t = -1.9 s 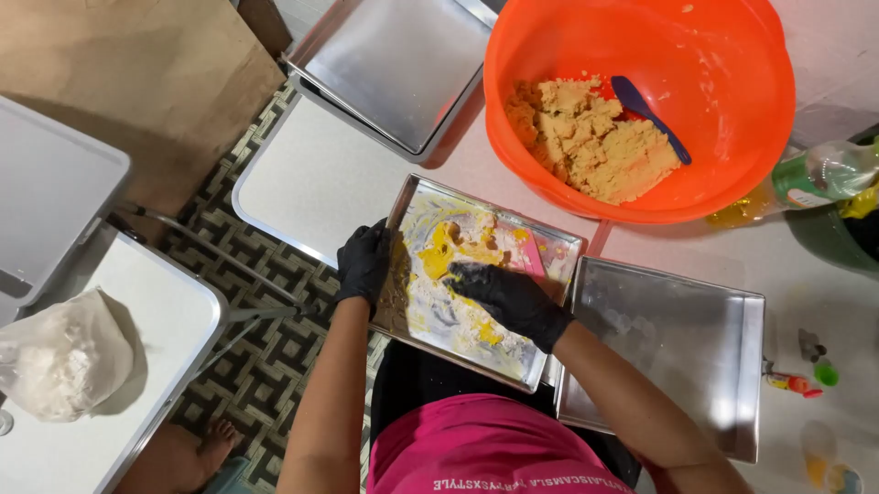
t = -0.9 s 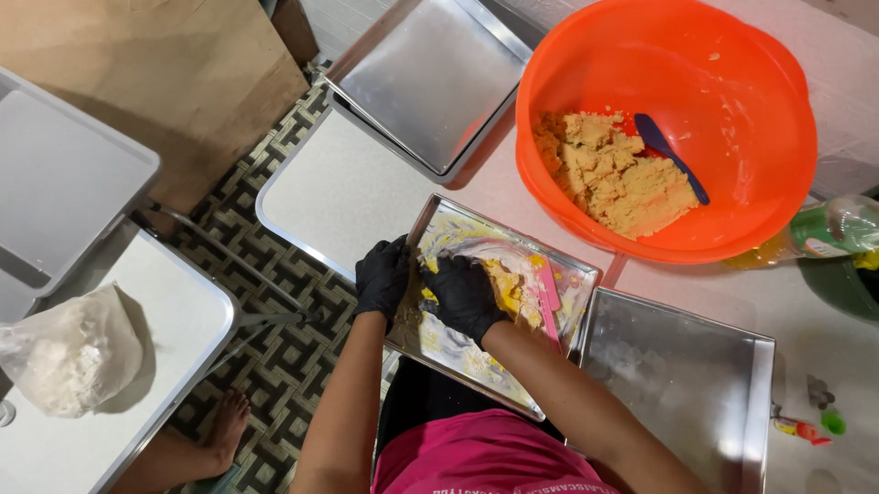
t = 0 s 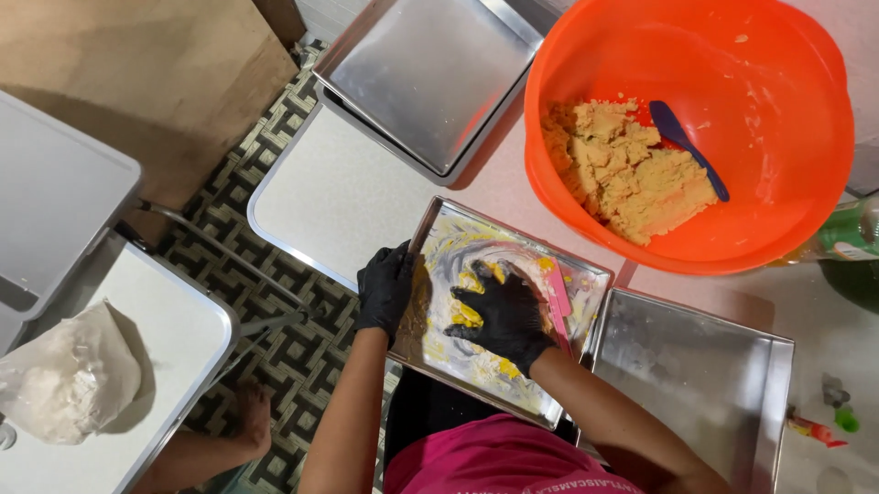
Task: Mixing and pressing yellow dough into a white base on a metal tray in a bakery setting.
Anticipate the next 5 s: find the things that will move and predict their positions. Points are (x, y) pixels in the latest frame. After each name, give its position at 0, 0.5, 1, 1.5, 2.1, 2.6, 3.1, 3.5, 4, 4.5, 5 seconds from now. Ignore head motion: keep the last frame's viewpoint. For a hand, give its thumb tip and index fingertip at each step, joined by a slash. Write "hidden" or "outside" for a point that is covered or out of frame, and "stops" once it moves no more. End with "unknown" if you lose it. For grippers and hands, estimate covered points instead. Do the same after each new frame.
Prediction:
yellow dough with flour: (481, 302) (488, 320) (490, 316) (489, 318) (488, 303) (495, 317) (495, 320) (486, 326) (502, 315) (486, 320) (486, 327)
right hand: (451, 330)/(453, 292) (460, 296)/(459, 274) (497, 350)/(488, 327) (508, 335)/(509, 315) (459, 303)/(463, 280) (506, 347)/(489, 326) (543, 310)/(535, 300) (444, 259)/(457, 250) (462, 359)/(463, 351) (495, 356)/(496, 347) (522, 310)/(514, 289)

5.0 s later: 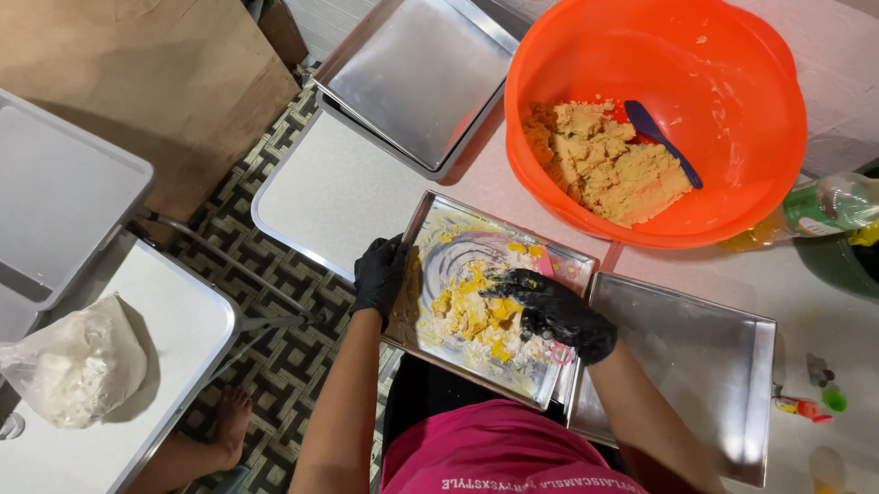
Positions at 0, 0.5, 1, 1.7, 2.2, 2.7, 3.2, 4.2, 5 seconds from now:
pink spatula: (545, 266) (545, 266) (545, 266) (545, 266) (545, 266) (545, 266) (545, 266) (584, 276) (559, 308)
right hand: (512, 291)/(505, 273) (495, 300)/(486, 270) (492, 298)/(490, 277) (444, 330)/(451, 281) (446, 290)/(449, 274) (473, 315)/(468, 298) (481, 324)/(474, 311) (594, 270)/(601, 257) (564, 313)/(564, 294)

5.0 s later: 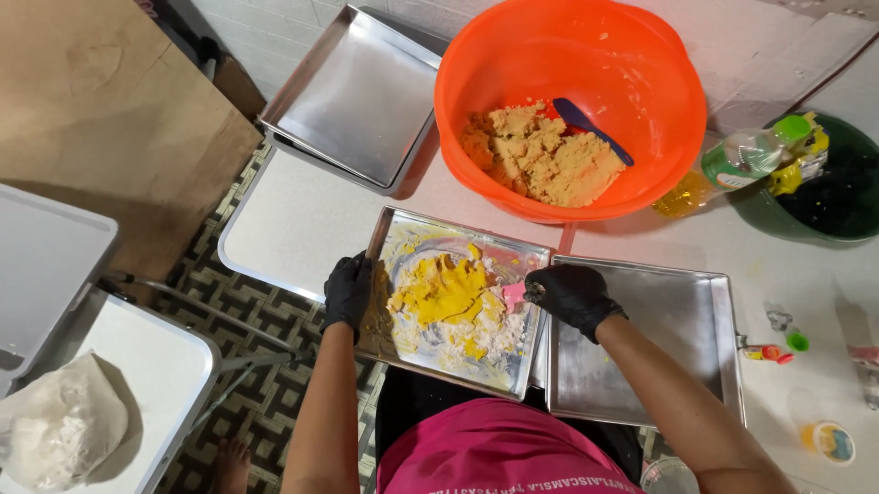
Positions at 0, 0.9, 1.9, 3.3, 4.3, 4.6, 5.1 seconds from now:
pink spatula: (519, 292) (449, 278) (463, 258) (439, 222) (453, 224) stops
right hand: (529, 299)/(526, 282) (489, 282)/(476, 277) (495, 277)/(493, 264) (461, 258)/(456, 255) (479, 374)/(474, 310) (476, 340)/(476, 311) (498, 319)/(489, 307)

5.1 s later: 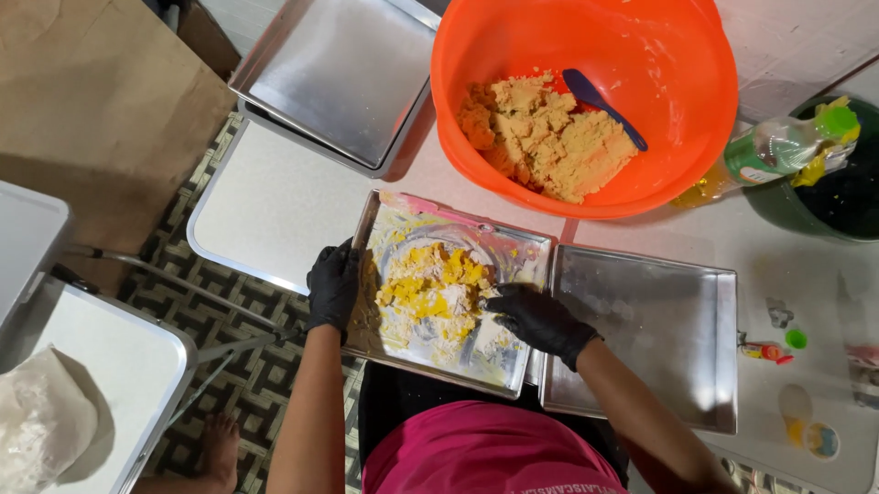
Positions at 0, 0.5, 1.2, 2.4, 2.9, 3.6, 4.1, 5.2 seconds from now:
yellow dough with flour: (434, 287) (435, 288) (433, 292) (427, 303) (417, 304) (452, 299) (450, 294) (435, 312)
flour-smeared metal tray: (448, 292) (449, 294) (454, 298) (457, 293) (456, 299) (466, 294) (460, 295) (457, 300)
left hand: (353, 248)/(352, 241) (353, 251)/(352, 244) (360, 256)/(360, 250) (365, 262)/(363, 248) (345, 257)/(351, 247) (371, 256)/(373, 241) (367, 261)/(367, 243) (365, 263)/(363, 245)
right hand: (494, 320)/(486, 306) (500, 311)/(491, 304) (458, 302)/(453, 272) (426, 308)/(419, 278) (398, 286)/(411, 240) (377, 351)/(376, 341) (448, 358)/(434, 347) (438, 314)/(426, 286)

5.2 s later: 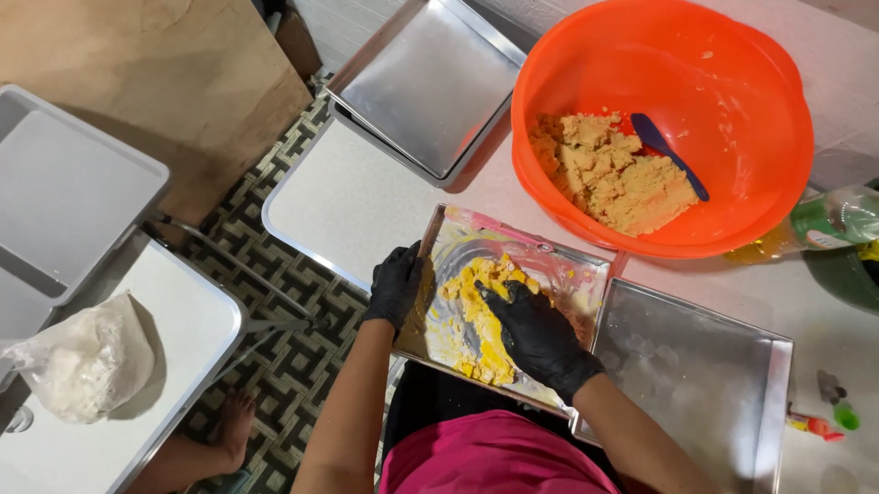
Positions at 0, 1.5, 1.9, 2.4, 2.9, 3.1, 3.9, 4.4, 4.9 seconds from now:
yellow dough with flour: (488, 313) (488, 321) (484, 322) (478, 316) (511, 318) (504, 333) (496, 317) (492, 316) (483, 321)
right hand: (489, 316)/(480, 288) (492, 331)/(487, 313) (488, 319)/(478, 292) (472, 284)/(475, 256) (445, 298)/(443, 296) (444, 277)/(444, 261) (478, 288)/(490, 294) (528, 321)/(535, 292) (456, 292)/(474, 261)

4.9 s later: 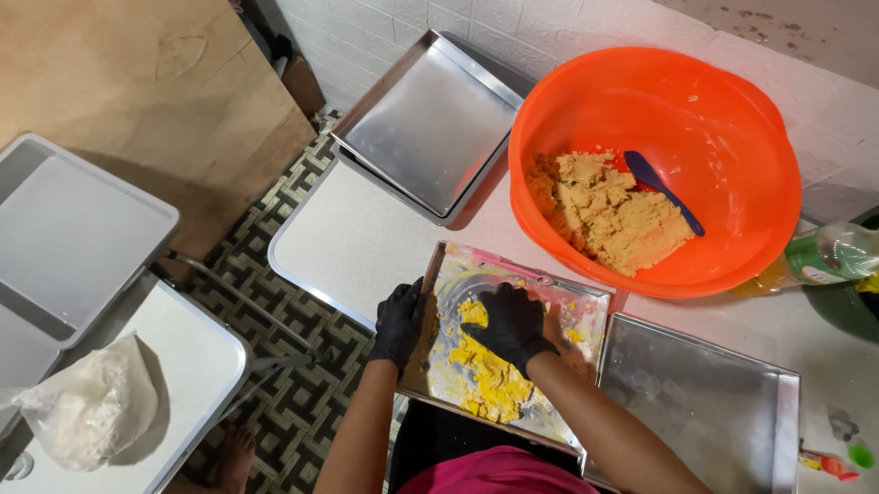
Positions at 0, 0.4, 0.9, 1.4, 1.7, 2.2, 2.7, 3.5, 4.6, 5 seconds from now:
yellow dough with flour: (492, 360) (492, 366) (495, 349) (488, 350) (494, 352) (504, 349) (502, 352) (525, 345) (541, 351) (539, 350)
left hand: (422, 296)/(423, 278) (421, 294)/(423, 278) (424, 295)/(425, 279) (424, 297)/(426, 277) (424, 298)/(426, 280) (421, 303)/(416, 284) (461, 357)/(466, 325) (536, 389)/(523, 325) (526, 330)/(537, 309) (540, 329)/(550, 306)
right hand: (464, 331)/(481, 299) (465, 317)/(470, 299) (501, 390)/(493, 363) (471, 342)/(461, 326) (479, 342)/(470, 315) (534, 386)/(514, 376) (530, 383)/(533, 361) (545, 377)/(552, 356) (598, 385)/(593, 345) (557, 358)/(564, 340)

